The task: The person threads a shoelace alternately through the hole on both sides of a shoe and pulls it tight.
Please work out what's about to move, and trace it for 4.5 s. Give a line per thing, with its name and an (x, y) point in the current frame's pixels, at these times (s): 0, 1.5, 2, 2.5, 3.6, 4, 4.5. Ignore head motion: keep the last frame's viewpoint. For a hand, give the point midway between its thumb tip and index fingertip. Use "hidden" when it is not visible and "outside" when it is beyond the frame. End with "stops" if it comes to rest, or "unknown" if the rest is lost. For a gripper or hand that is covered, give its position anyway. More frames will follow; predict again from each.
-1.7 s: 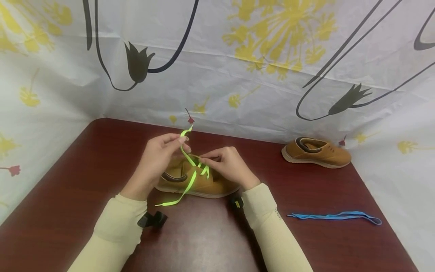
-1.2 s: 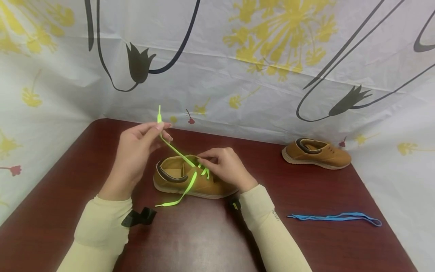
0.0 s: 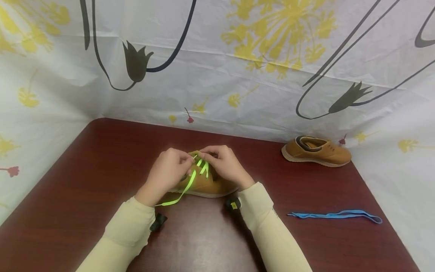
right hand: (202, 155) (199, 151) (199, 154) (200, 155) (216, 115) (223, 96) (222, 116)

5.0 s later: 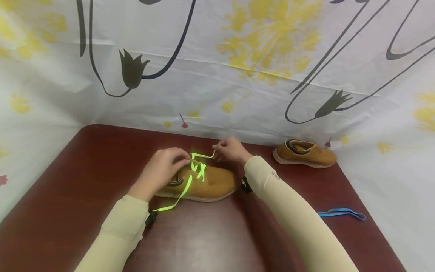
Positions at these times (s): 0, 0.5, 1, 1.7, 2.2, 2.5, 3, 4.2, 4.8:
tan shoe: (194, 184) (196, 184) (197, 184) (197, 184) (197, 184) (191, 179) (178, 168) (142, 145) (133, 140)
neon green shoelace: (197, 166) (199, 167) (199, 168) (199, 168) (199, 168) (193, 164) (180, 155) (144, 133) (135, 128)
tan shoe: (304, 154) (304, 154) (304, 154) (304, 154) (305, 153) (306, 153) (307, 154) (288, 164) (268, 174)
left hand: (194, 162) (194, 162) (195, 163) (204, 180) (201, 180) (195, 175) (180, 165) (144, 143) (134, 138)
right hand: (217, 150) (224, 162) (243, 169) (285, 153) (295, 148) (296, 152) (294, 152) (275, 171) (250, 182)

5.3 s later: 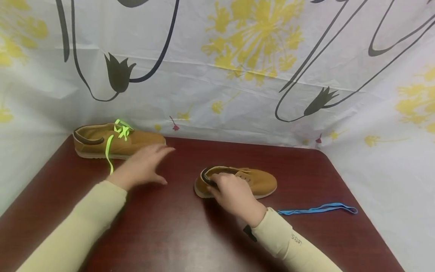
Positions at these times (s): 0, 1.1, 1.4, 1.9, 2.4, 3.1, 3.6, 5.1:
tan shoe: (237, 181) (214, 185) (208, 185) (199, 184) stops
blue shoelace: (317, 209) (317, 209) (317, 209) (317, 209) (331, 207) (304, 195) (299, 189) (281, 195)
left hand: (174, 164) (199, 183) (191, 181) (183, 180) (182, 177) (199, 175) (208, 181) (206, 181)
right hand: (213, 187) (225, 196) (257, 201) (290, 212) (286, 213) (264, 206) (235, 197) (212, 189)

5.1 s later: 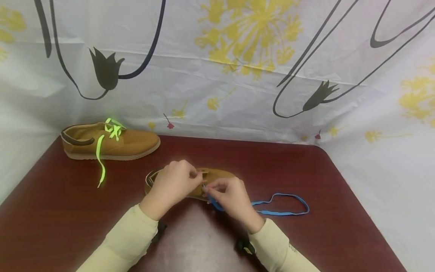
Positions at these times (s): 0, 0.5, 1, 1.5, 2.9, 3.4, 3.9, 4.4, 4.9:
blue shoelace: (279, 204) (279, 205) (275, 207) (272, 208) hidden hidden (197, 178) (199, 190) (202, 185)
left hand: (201, 182) (208, 187) (208, 178) (208, 167) unknown
right hand: (207, 190) (207, 192) (211, 184) (212, 186) (212, 189) (210, 190) (216, 143) (220, 149) (234, 162)

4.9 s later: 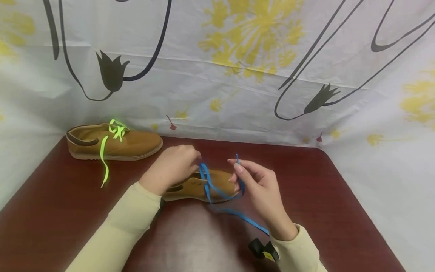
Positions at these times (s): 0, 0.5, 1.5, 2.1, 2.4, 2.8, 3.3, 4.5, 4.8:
left hand: (202, 166) (209, 177) (208, 169) (207, 165) (207, 164) (207, 165) (210, 168) (204, 144) (201, 138)
right hand: (236, 164) (256, 153) (229, 170) (211, 173) (210, 174) (209, 173) (208, 172) (214, 171) (213, 172)

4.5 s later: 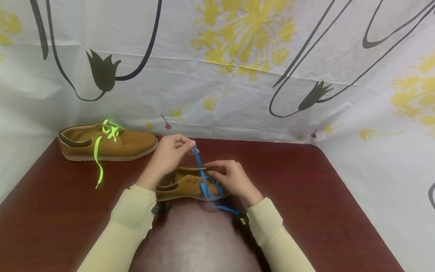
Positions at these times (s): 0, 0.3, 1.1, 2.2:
blue shoelace: (205, 185) (204, 183) (202, 173) hidden
left hand: (198, 144) (196, 137) (195, 105) unknown

